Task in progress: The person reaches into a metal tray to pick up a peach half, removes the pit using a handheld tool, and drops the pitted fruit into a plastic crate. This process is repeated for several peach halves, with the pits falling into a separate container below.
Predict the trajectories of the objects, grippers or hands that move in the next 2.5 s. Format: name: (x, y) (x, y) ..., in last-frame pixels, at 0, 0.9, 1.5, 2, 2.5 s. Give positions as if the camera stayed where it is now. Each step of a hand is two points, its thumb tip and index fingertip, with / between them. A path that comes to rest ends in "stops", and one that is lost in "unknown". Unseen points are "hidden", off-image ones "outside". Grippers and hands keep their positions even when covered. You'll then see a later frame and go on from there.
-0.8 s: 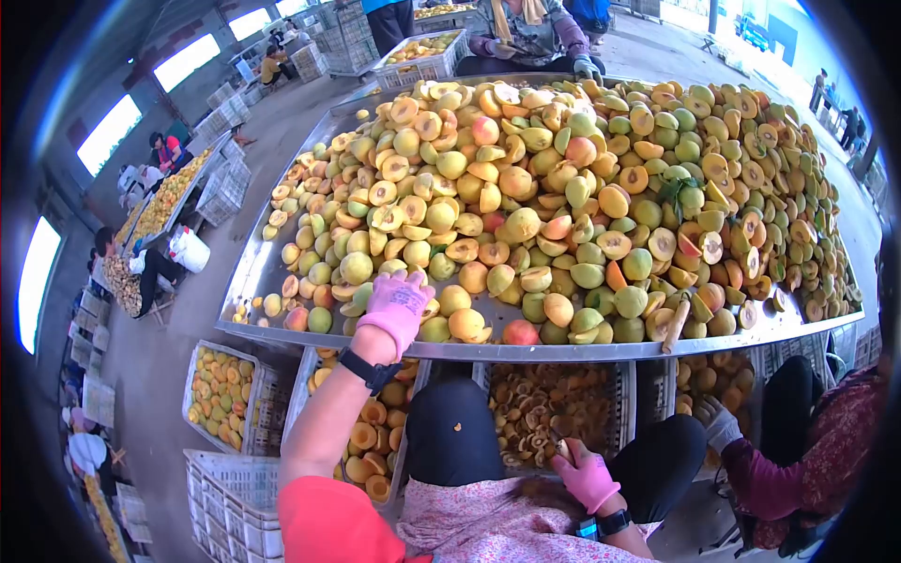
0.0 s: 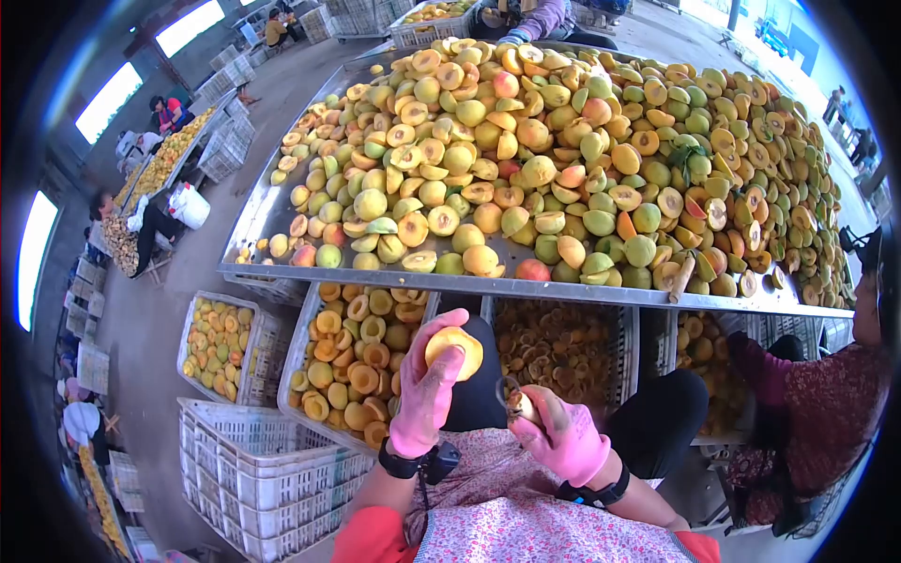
yellow peach half: (453, 352) (450, 390) (432, 389) (436, 396) (473, 406)
small metal pitting tool: (517, 401) (471, 404) (459, 410) (452, 415) (482, 421)
left hand: (457, 350)/(454, 317) (415, 388)/(452, 365) (419, 404)/(438, 360) (386, 382)/(439, 378) (457, 360)/(483, 394)
right hand: (514, 426)/(522, 391) (470, 424)/(488, 410) (459, 432)/(468, 426) (452, 426)/(454, 435) (479, 430)/(478, 450)

